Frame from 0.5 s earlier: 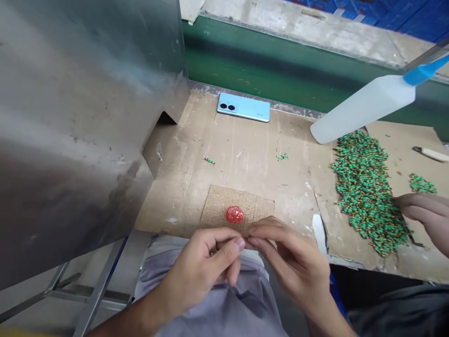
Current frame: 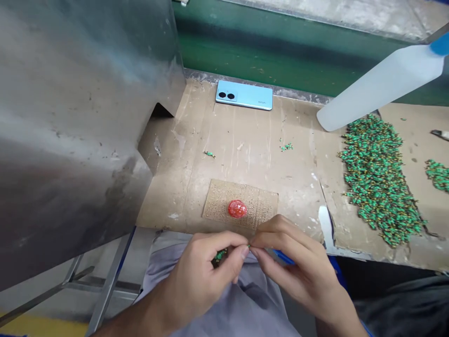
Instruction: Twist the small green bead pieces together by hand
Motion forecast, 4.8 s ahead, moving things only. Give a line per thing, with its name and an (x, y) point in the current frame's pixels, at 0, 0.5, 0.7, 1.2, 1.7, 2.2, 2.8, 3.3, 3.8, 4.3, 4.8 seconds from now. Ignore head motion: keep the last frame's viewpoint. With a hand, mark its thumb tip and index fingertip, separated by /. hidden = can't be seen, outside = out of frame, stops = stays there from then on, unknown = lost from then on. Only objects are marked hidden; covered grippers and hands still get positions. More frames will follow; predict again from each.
bunch of green and gold bead pieces: (220, 256) (215, 252) (216, 252) (209, 247) (204, 243) (198, 239) (232, 258) (231, 255) (220, 245) (212, 253) (210, 258)
small green bead piece: hidden (245, 247) (244, 244) (240, 211) (238, 212) (256, 214) (275, 217) (282, 220) (269, 253) (245, 259) (238, 268)
left hand: (244, 247)/(250, 266) (239, 246)/(244, 262) (241, 242)/(244, 259) (216, 223)/(226, 216) (217, 225)/(226, 216) (217, 224)/(223, 224) (248, 249)/(258, 230) (248, 249)/(256, 230) (242, 243)/(245, 241) (236, 261)/(229, 257) (245, 285)/(228, 267)
right hand: (254, 249)/(249, 252) (249, 248)/(251, 253) (248, 243)/(252, 251) (245, 212)/(242, 217) (245, 210)/(243, 217) (259, 215)/(258, 223) (279, 219)/(277, 226) (285, 221)/(286, 231) (268, 252)/(270, 261) (245, 256)/(247, 265) (238, 268)/(243, 278)

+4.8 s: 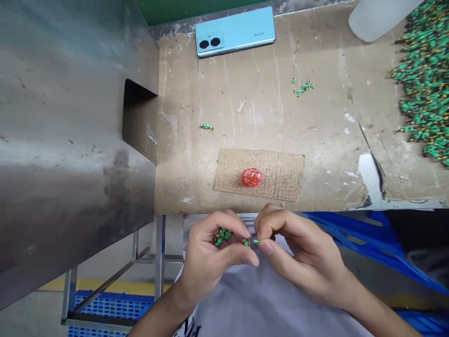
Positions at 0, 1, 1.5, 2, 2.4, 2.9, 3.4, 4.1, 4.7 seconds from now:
bunch of green and gold bead pieces: (223, 236) (226, 244) (228, 243) (225, 250) (222, 262) (221, 265) (224, 262) (221, 259) hidden
small green bead piece: (256, 242) (253, 253) (252, 254) (256, 261) (259, 256) (257, 258) (257, 260) (258, 253) (259, 246)
left hand: (264, 260)/(245, 241) (271, 287)/(248, 251) (264, 284)/(246, 253) (290, 289)/(255, 265) (258, 258)/(264, 253) (247, 256)/(259, 263) (254, 257)/(257, 271) (253, 252)/(256, 257) (248, 249)/(265, 254)
right hand: (256, 242)/(263, 250) (252, 250)/(259, 261) (254, 252)/(261, 266) (259, 265)/(258, 275) (284, 267)/(264, 273) (271, 265)/(257, 268) (261, 266)/(264, 272) (261, 261)/(260, 262) (256, 252)/(254, 246)

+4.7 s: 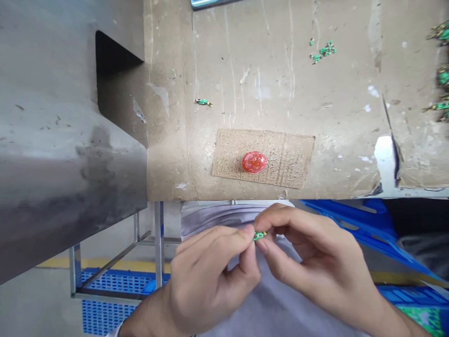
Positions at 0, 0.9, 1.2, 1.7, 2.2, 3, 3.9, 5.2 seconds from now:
small green bead piece: (259, 236) (264, 244) (263, 244) (262, 243) (261, 244) (247, 240) (252, 237) (264, 255)
left hand: (247, 239)/(266, 245) (261, 247)/(271, 260) (259, 246)/(267, 261) (250, 241)/(261, 255) (260, 241)/(258, 251) (239, 237)/(251, 243) (242, 235)/(248, 226) (262, 261)/(260, 256)
right hand: (256, 242)/(254, 236) (259, 246)/(247, 260) (258, 243)/(242, 256) (255, 241)/(246, 260) (255, 243)/(247, 261) (247, 246)/(225, 240) (249, 245)/(232, 238) (260, 264)/(247, 263)

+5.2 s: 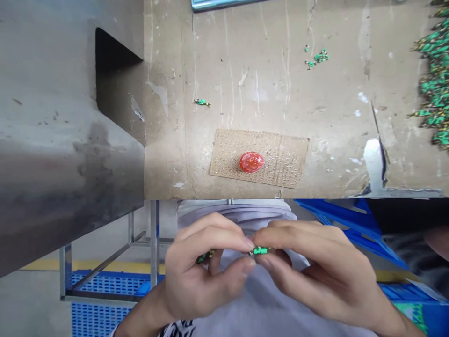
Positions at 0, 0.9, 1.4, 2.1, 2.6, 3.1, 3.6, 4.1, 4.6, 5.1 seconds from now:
bunch of green and gold bead pieces: (205, 256) hidden hidden (209, 219) (206, 220) (217, 217) (217, 223) (224, 203) (199, 205) (204, 211)
small green bead piece: hidden hidden hidden hidden hidden (254, 210) (250, 205) (256, 161) (251, 164) (251, 162)
right hand: (256, 260)/(243, 259) outside (313, 51)/(313, 50) (282, 115)/(279, 121) (287, 179)/(286, 175) (267, 210)/(251, 218) (260, 209)/(251, 213) (269, 163)/(263, 170) (256, 161)/(257, 171) (259, 159)/(261, 170)

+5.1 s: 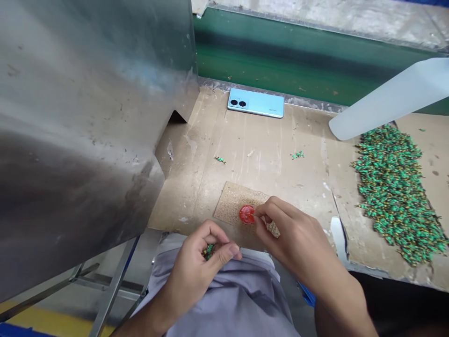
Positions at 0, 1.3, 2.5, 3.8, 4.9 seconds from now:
bunch of green and gold bead pieces: (208, 251) hidden (233, 255) (223, 268) hidden
small green bead piece: (253, 215) (289, 233) (271, 261) (259, 280) (263, 297)
left hand: (236, 242)/(225, 249) (256, 260)/(265, 236) (258, 254)/(258, 250) (269, 287)/(260, 281) (272, 302)/(270, 301)
right hand: (259, 215)/(259, 224) (292, 233)/(292, 241) (272, 264)/(275, 269) (261, 276)/(263, 287) (266, 295)/(266, 308)

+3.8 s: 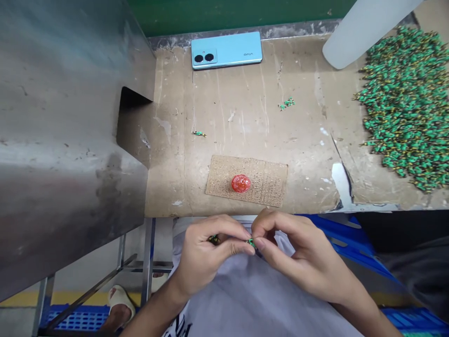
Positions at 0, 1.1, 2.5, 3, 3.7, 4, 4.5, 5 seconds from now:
bunch of green and gold bead pieces: (214, 240) hidden hidden hidden hidden hidden (203, 257) (202, 251)
small green bead piece: (251, 242) (255, 257) (252, 250) (254, 247) (247, 250) (241, 252) (237, 243) (238, 237)
left hand: (261, 247)/(252, 243) (265, 259)/(261, 259) (239, 250)/(253, 249) (244, 251)/(256, 249) (235, 250)/(246, 251) (230, 252)/(238, 253) (229, 241)/(234, 253) (233, 241)/(239, 238)
right hand: (254, 238)/(256, 248) (259, 254)/(260, 265) (259, 254)/(251, 254) (255, 252)/(249, 251) (245, 256)/(237, 257) (241, 259)/(230, 258) (238, 241)/(229, 253) (237, 240)/(232, 247)

